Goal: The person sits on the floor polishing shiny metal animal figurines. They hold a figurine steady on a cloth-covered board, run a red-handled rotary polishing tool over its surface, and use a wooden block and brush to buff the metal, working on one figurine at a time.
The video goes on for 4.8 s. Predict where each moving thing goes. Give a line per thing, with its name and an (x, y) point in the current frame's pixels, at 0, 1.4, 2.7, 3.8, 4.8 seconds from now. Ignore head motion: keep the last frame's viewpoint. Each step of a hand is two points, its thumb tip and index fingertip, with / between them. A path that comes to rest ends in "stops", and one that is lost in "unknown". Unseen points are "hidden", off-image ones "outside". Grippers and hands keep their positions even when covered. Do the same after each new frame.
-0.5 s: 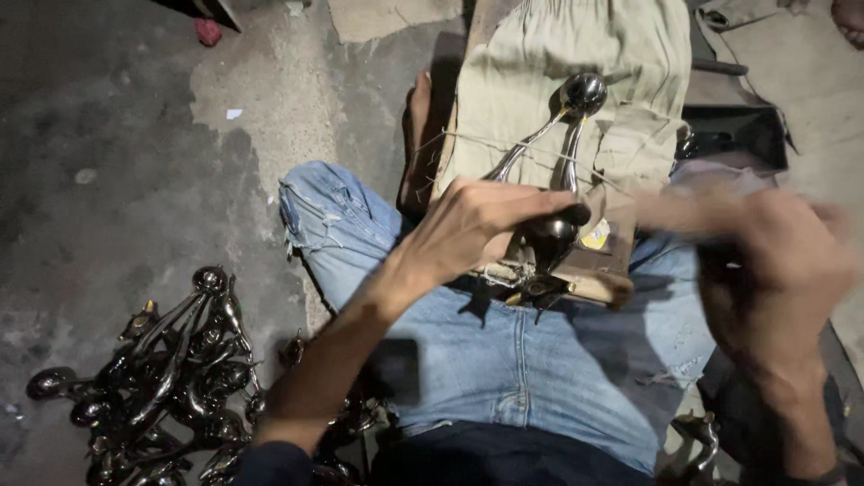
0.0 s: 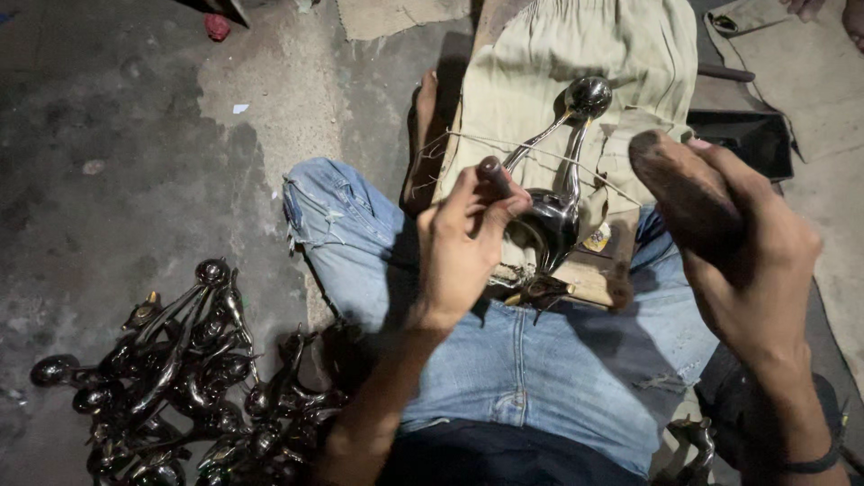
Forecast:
wooden block: (686, 193) (612, 205) (737, 222) (713, 260) (707, 263)
metal tool with red grip: (498, 182) hidden (422, 238) hidden (451, 374)
left hand: (513, 195)/(507, 180) (532, 235)/(551, 214) (398, 256)/(412, 233) outside (440, 352)/(467, 359)
right hand: (673, 218)/(696, 150) (670, 220)/(668, 156) (710, 244)/(742, 180) (684, 269)/(719, 233) (684, 277)/(721, 240)

